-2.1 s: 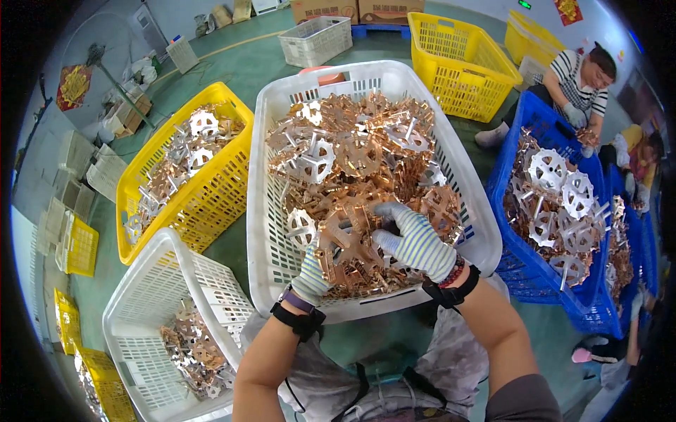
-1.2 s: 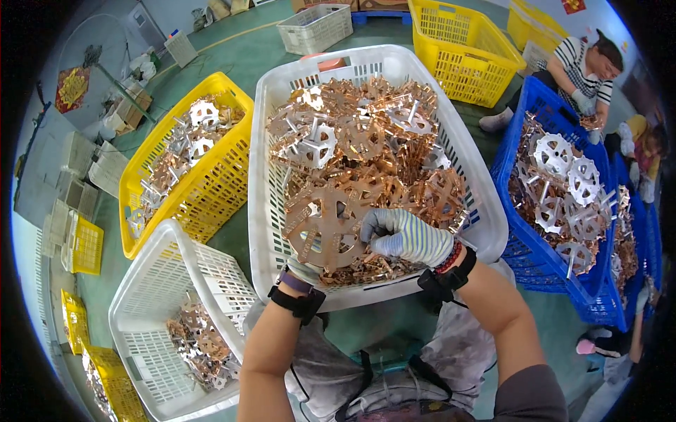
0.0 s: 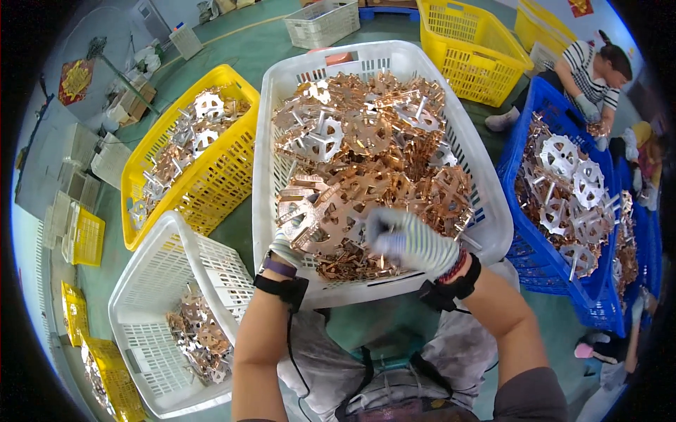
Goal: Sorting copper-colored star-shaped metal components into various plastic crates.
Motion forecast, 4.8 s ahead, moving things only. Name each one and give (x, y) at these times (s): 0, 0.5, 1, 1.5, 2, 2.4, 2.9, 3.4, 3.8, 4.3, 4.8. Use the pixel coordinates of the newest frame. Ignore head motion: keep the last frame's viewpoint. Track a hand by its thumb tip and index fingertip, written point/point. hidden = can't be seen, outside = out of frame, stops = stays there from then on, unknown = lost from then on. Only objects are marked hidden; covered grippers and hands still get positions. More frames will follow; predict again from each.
copper star-shaped metal disc: (315, 214) (318, 214) (351, 229) (340, 206) (310, 207) (340, 226) (321, 211) (341, 230) (327, 219) (317, 212) (319, 208)
left hand: (298, 204)/(315, 193) (329, 226)/(328, 205) (343, 236)/(341, 221) (343, 220)/(338, 207) (320, 208)/(314, 190) (342, 247)/(339, 215) (330, 217)/(327, 197) (339, 224)/(335, 207) (342, 236)/(337, 199) (297, 197)/(322, 191) (322, 212)/(333, 198)
right hand: (373, 251)/(367, 245) (356, 248)/(354, 240) (368, 210)/(363, 217) (363, 254)/(360, 249) (370, 255)/(370, 247) (362, 219)/(364, 214) (360, 244)/(354, 233) (367, 210)/(365, 212) (360, 240)/(363, 231) (363, 226)/(362, 219) (355, 245)/(349, 235)

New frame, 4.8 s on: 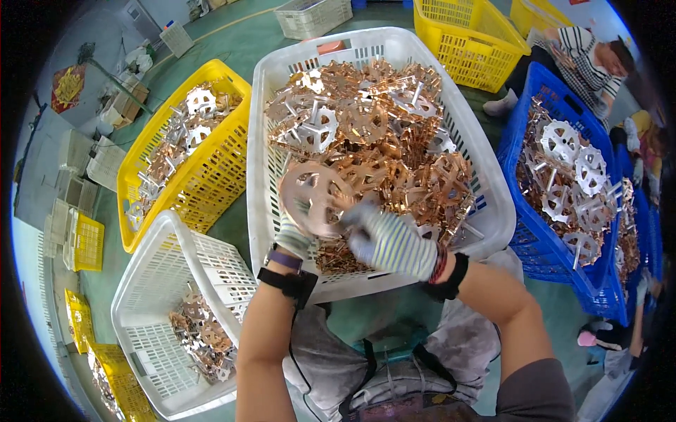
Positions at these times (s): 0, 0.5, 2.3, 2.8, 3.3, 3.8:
copper star-shaped metal disc: (316, 199) (330, 204) hidden hidden hidden hidden
copper star-shaped metal disc: (451, 176) (451, 176) (438, 175) (395, 190) (368, 197) (322, 208)
left hand: (319, 203)/(330, 188) (330, 209)/(331, 183) (254, 222)/(257, 203) (313, 203)/(315, 188) (352, 222)/(349, 191) (324, 222)/(318, 211)
right hand: (354, 237)/(348, 226) (368, 209)/(366, 213) (423, 187)/(410, 172) (409, 196)/(406, 172) (389, 180)/(389, 165) (388, 182)/(383, 170)

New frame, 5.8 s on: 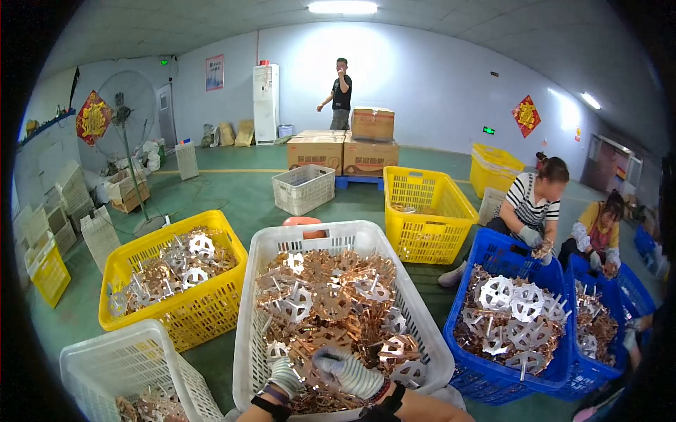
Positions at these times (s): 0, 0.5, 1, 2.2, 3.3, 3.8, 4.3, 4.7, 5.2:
copper star-shaped metal disc: (304, 361) (306, 382) (316, 381) (320, 380) (320, 384) (314, 365) (321, 385) stops
left hand: (309, 362)/(316, 360) (318, 378)/(322, 371) (323, 385)/(319, 380) (341, 382)/(342, 375) (317, 388)/(313, 388) (312, 354)/(318, 351) (325, 394)/(317, 387) (318, 395)/(315, 389) (315, 394)/(315, 389)
right hand: (317, 363)/(313, 363) (302, 373)/(300, 368) (310, 373)/(312, 361) (318, 383)/(310, 372) (317, 372)/(317, 361) (335, 363)/(328, 356) (319, 375)/(321, 366) stops

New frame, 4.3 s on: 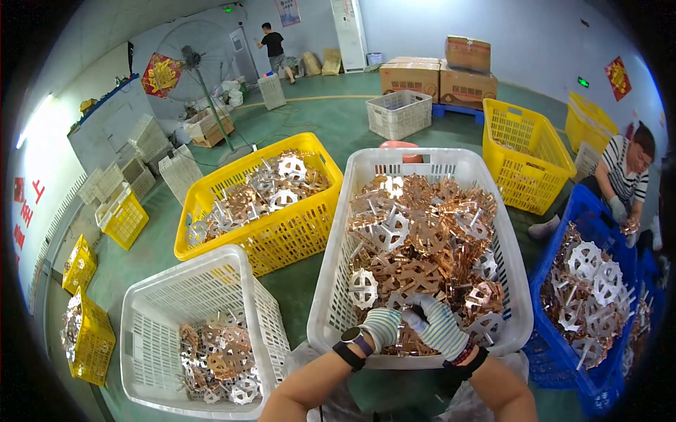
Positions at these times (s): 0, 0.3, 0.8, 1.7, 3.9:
copper star-shaped metal disc: (402, 325) (404, 326) (403, 328) (400, 327) (383, 309)
left hand: (403, 334)/(396, 326) (394, 334)/(392, 327) (392, 332)/(392, 328) (391, 334)/(391, 327) (387, 303)/(394, 291)
right hand: (406, 315)/(410, 304) (408, 316)/(411, 307) (408, 318)/(410, 309) (406, 321)/(407, 311) (433, 300)/(436, 288)

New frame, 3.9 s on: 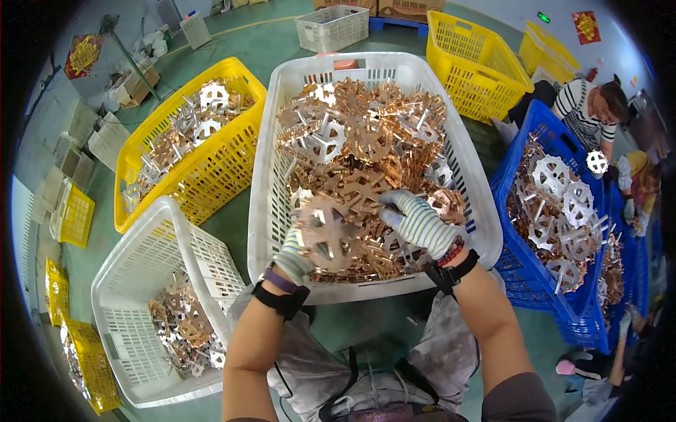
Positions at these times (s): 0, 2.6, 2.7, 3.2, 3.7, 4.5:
copper star-shaped metal disc: (326, 231) (338, 221) (344, 237) (358, 247) (341, 243) (350, 252)
left hand: (330, 224)/(336, 208) (329, 212)/(342, 209) (341, 239)/(339, 233) (360, 255)/(353, 249) (336, 221)/(347, 221) (352, 236)/(358, 221)
right hand: (385, 214)/(386, 200) (362, 217)/(349, 213) (360, 207)/(355, 193) (354, 233)/(348, 215) (348, 215)/(345, 206) (344, 229)/(347, 206)

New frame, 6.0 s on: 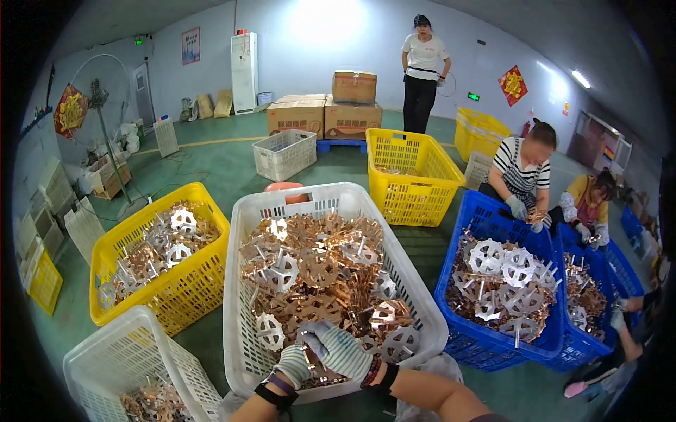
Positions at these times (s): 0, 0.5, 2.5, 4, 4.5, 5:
copper star-shaped metal disc: (312, 354) (301, 364) (304, 325) (284, 337) (287, 353) hidden
left hand: (320, 363)/(322, 354) (315, 359)/(315, 352) (291, 315)/(302, 307) (301, 347)/(301, 338) (296, 353)/(296, 334) (220, 334)/(213, 318)
right hand: (308, 340)/(305, 329) (296, 359)/(295, 347) (329, 321)/(322, 320) (325, 324)/(316, 321) (314, 350)/(312, 334) (314, 340)/(315, 332)

